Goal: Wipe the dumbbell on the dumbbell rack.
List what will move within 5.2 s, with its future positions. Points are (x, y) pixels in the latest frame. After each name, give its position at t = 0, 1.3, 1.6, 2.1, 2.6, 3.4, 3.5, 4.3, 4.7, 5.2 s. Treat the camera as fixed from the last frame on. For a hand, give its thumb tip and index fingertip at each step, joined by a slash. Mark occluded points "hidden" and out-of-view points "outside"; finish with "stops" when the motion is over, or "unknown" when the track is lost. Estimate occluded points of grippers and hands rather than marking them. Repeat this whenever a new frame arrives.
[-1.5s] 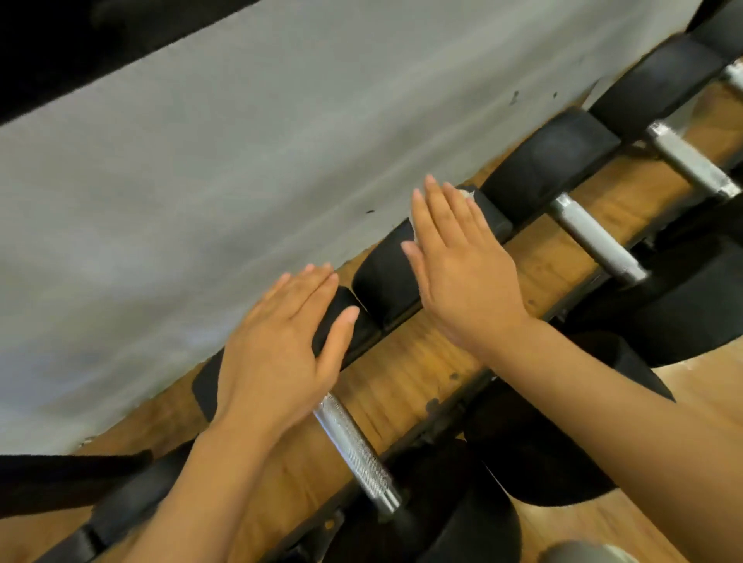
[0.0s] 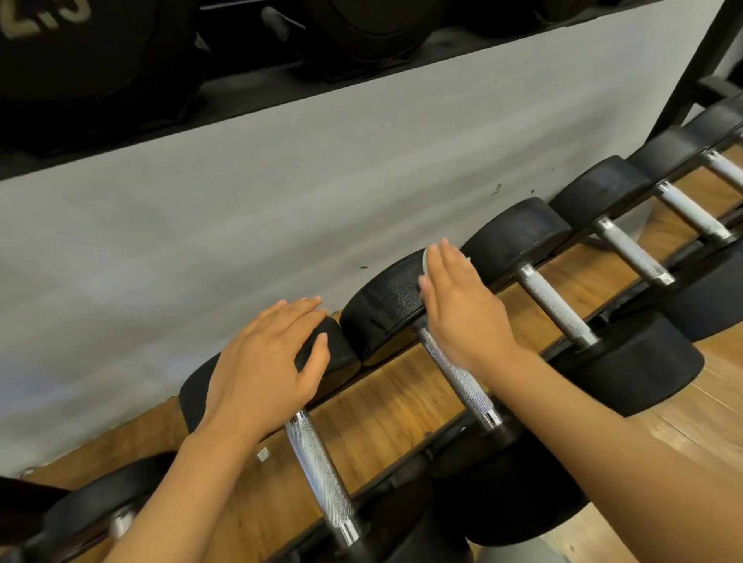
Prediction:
white cleaning wipe: (439, 262) (388, 302) (300, 364) (305, 356) (269, 336) (217, 411) (209, 390) (270, 431) hidden hidden
left hand: (320, 337)/(318, 315) (296, 386)/(281, 331) (265, 408)/(241, 352) (262, 404)/(238, 350) (247, 427)/(198, 364) (212, 447)/(175, 391) (206, 455)/(179, 394) (202, 447)/(173, 397) (228, 446)/(209, 384) (235, 440)/(216, 381)
right hand: (422, 275)/(432, 252) (409, 350)/(369, 324) (309, 391)/(294, 341) (295, 398)/(288, 346) (247, 382)/(235, 341) (224, 433)/(220, 381) (208, 412)/(220, 357) (296, 447)/(250, 415) (319, 467)/(295, 464) (335, 506)/(316, 512)

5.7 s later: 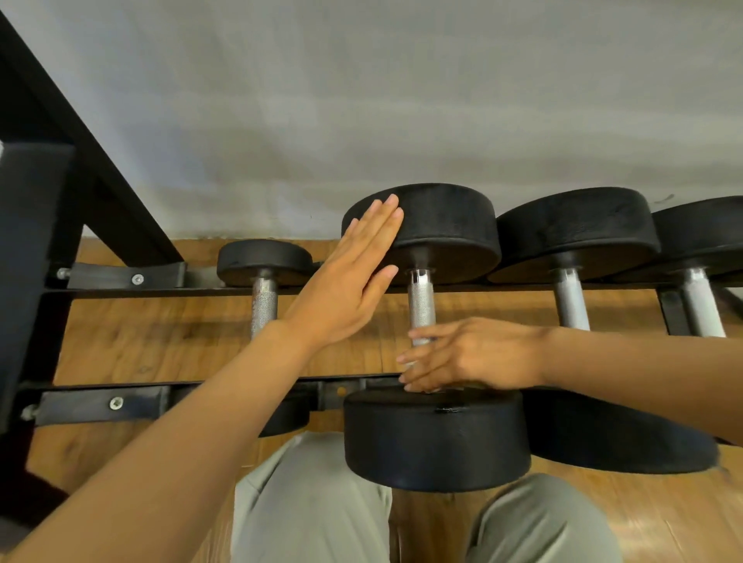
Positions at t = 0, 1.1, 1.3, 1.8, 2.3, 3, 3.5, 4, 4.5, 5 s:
white cleaning wipe: hidden (407, 350) (408, 348) (406, 363) (419, 324) (421, 304) (462, 329) (435, 341) (438, 350) (449, 355)
left hand: (390, 262)/(393, 206) (388, 262)/(386, 206) (389, 261)/(386, 205) (387, 260)/(384, 204) (400, 271)/(388, 207) (424, 248)/(453, 206) (409, 240)/(456, 214) (416, 231)/(456, 214) stops
right hand: (442, 368)/(409, 374) (449, 356)/(407, 357) (446, 345)/(406, 351) (451, 366)/(411, 380) (435, 320)/(400, 291) (425, 313)/(444, 295) (460, 335)/(491, 337) (413, 346)/(455, 340) (420, 360)/(455, 364) (414, 299)/(453, 305)

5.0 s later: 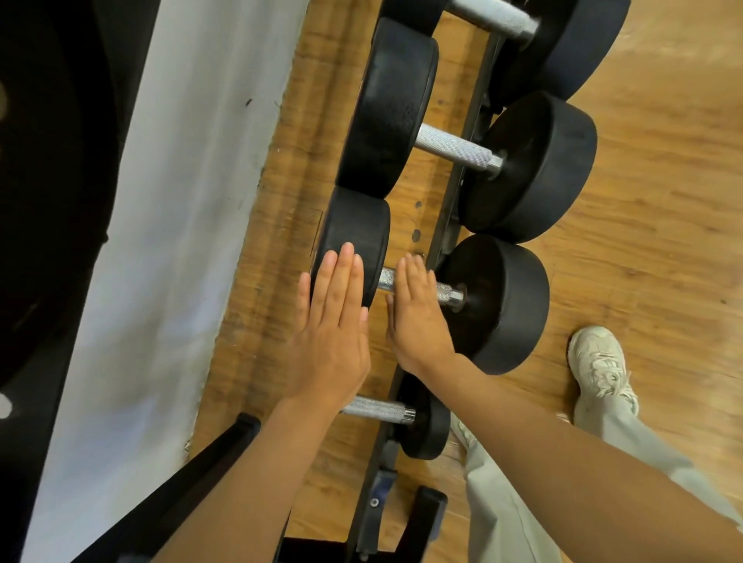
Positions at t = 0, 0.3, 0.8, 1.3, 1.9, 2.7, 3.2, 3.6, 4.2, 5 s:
white cleaning wipe: (441, 277) (448, 275) (421, 270) (405, 292) (404, 284) (514, 330) (491, 323) (490, 323) (509, 312) (503, 340)
left hand: (361, 301)/(350, 251) (360, 303)/(347, 252) (359, 302)/(348, 252) (356, 302)/(347, 251) (388, 297)/(345, 254) (389, 285)/(341, 252) (387, 289)/(342, 254) (385, 290)/(343, 253) stops
right hand: (389, 290)/(400, 253) (423, 300)/(443, 266) (403, 292)/(410, 261) (422, 304)/(420, 253) (417, 308)/(403, 276) (514, 332)/(521, 288) (491, 325)/(508, 270) (486, 329)/(510, 269) (512, 315)/(527, 267) (485, 359)/(484, 317)

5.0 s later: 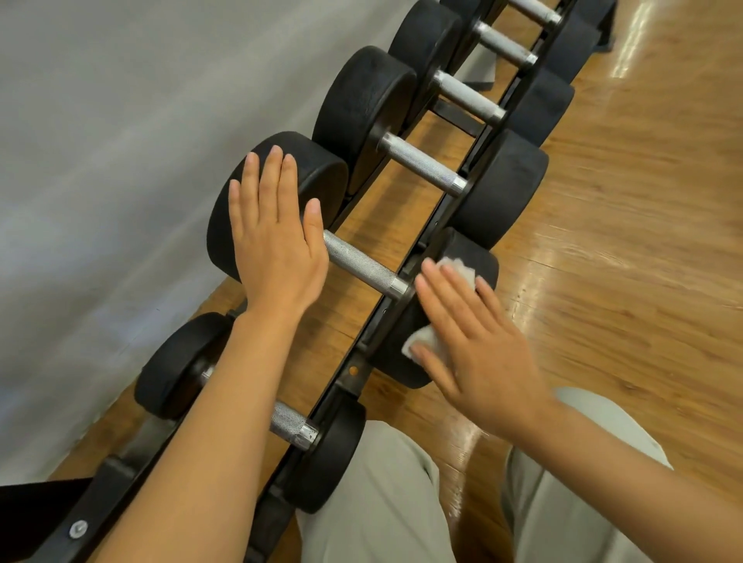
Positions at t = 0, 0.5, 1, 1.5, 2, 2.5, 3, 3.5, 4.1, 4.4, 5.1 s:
white cleaning wipe: (439, 311) (432, 300) (433, 285) (315, 463) (329, 447) (325, 472) (348, 443) (343, 462) (350, 464) (354, 439) (268, 427)
left hand: (306, 194)/(277, 149) (311, 196)/(281, 149) (322, 273)/(286, 214) (280, 476)/(263, 427) (274, 432)/(265, 387) (273, 433)/(263, 388) (270, 433)/(261, 387) (272, 432)/(261, 388) (277, 437)/(261, 392) (279, 453)/(269, 404) (315, 503)/(288, 462)
right hand: (415, 338)/(419, 276) (425, 335)/(408, 286) (430, 296)/(418, 273) (324, 476)/(301, 427) (326, 443)/(324, 396) (330, 474)/(305, 437) (355, 449)/(332, 412) (347, 463)/(323, 424) (349, 453)/(325, 414) (351, 434)/(337, 399) (282, 418)/(238, 420)

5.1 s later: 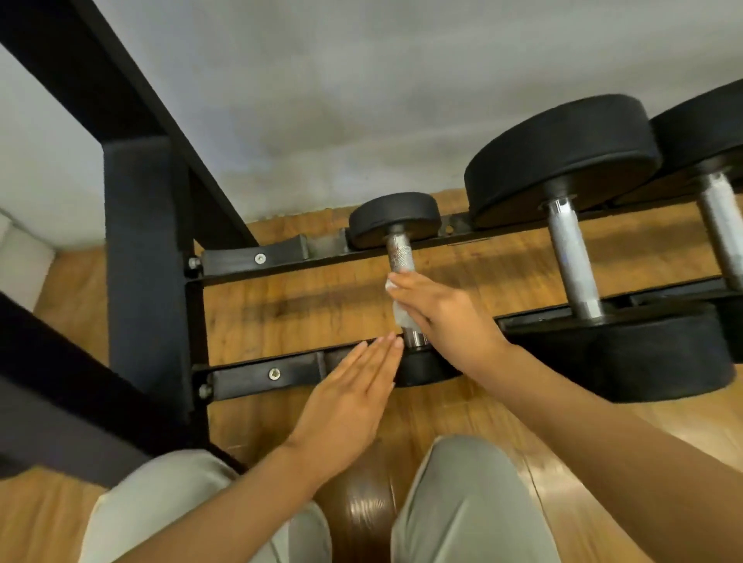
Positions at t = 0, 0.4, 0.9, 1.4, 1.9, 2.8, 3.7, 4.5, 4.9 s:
white cleaning wipe: (401, 309) (392, 319) (395, 318) (400, 309) (401, 313) (407, 285) (405, 296) (390, 280) (406, 293)
left hand: (389, 383)/(396, 341) (381, 401)/(404, 367) (389, 407)/(407, 369) (389, 405)/(408, 369) (389, 404)/(407, 369) (386, 397)/(404, 366) (388, 401)/(407, 367) (382, 249)/(393, 206) (397, 239)/(420, 208)
right hand: (412, 312)/(390, 285) (427, 335)/(388, 332) (420, 345)/(404, 348) (420, 346)/(400, 347) (433, 340)/(396, 340) (417, 290)/(388, 272) (426, 294)/(390, 291) (395, 292)/(426, 253) (409, 311)/(445, 301)

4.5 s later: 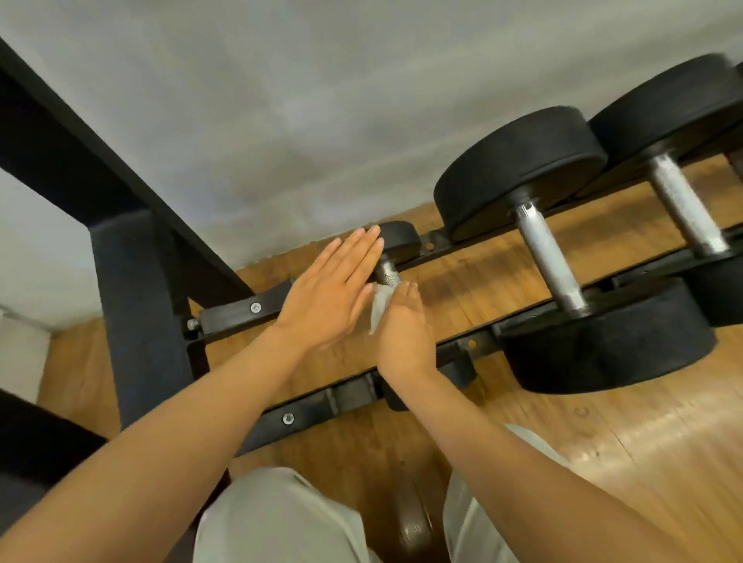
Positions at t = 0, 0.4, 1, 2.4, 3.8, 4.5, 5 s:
white cleaning wipe: (382, 306) (400, 316) (382, 304) (386, 285) (378, 242) (372, 233) (348, 250)
left hand: (369, 280)/(372, 238) (381, 269)/(398, 235) (342, 263)/(389, 234) (359, 262)/(391, 235) (329, 277)/(349, 248) (343, 296)/(343, 256) (340, 298)/(335, 260)
right hand: (389, 317)/(412, 275) (405, 333)/(438, 317) (391, 322)/(414, 312) (395, 282)/(412, 283) (377, 259)/(402, 226) (364, 255)/(362, 224) (349, 254)/(337, 229)

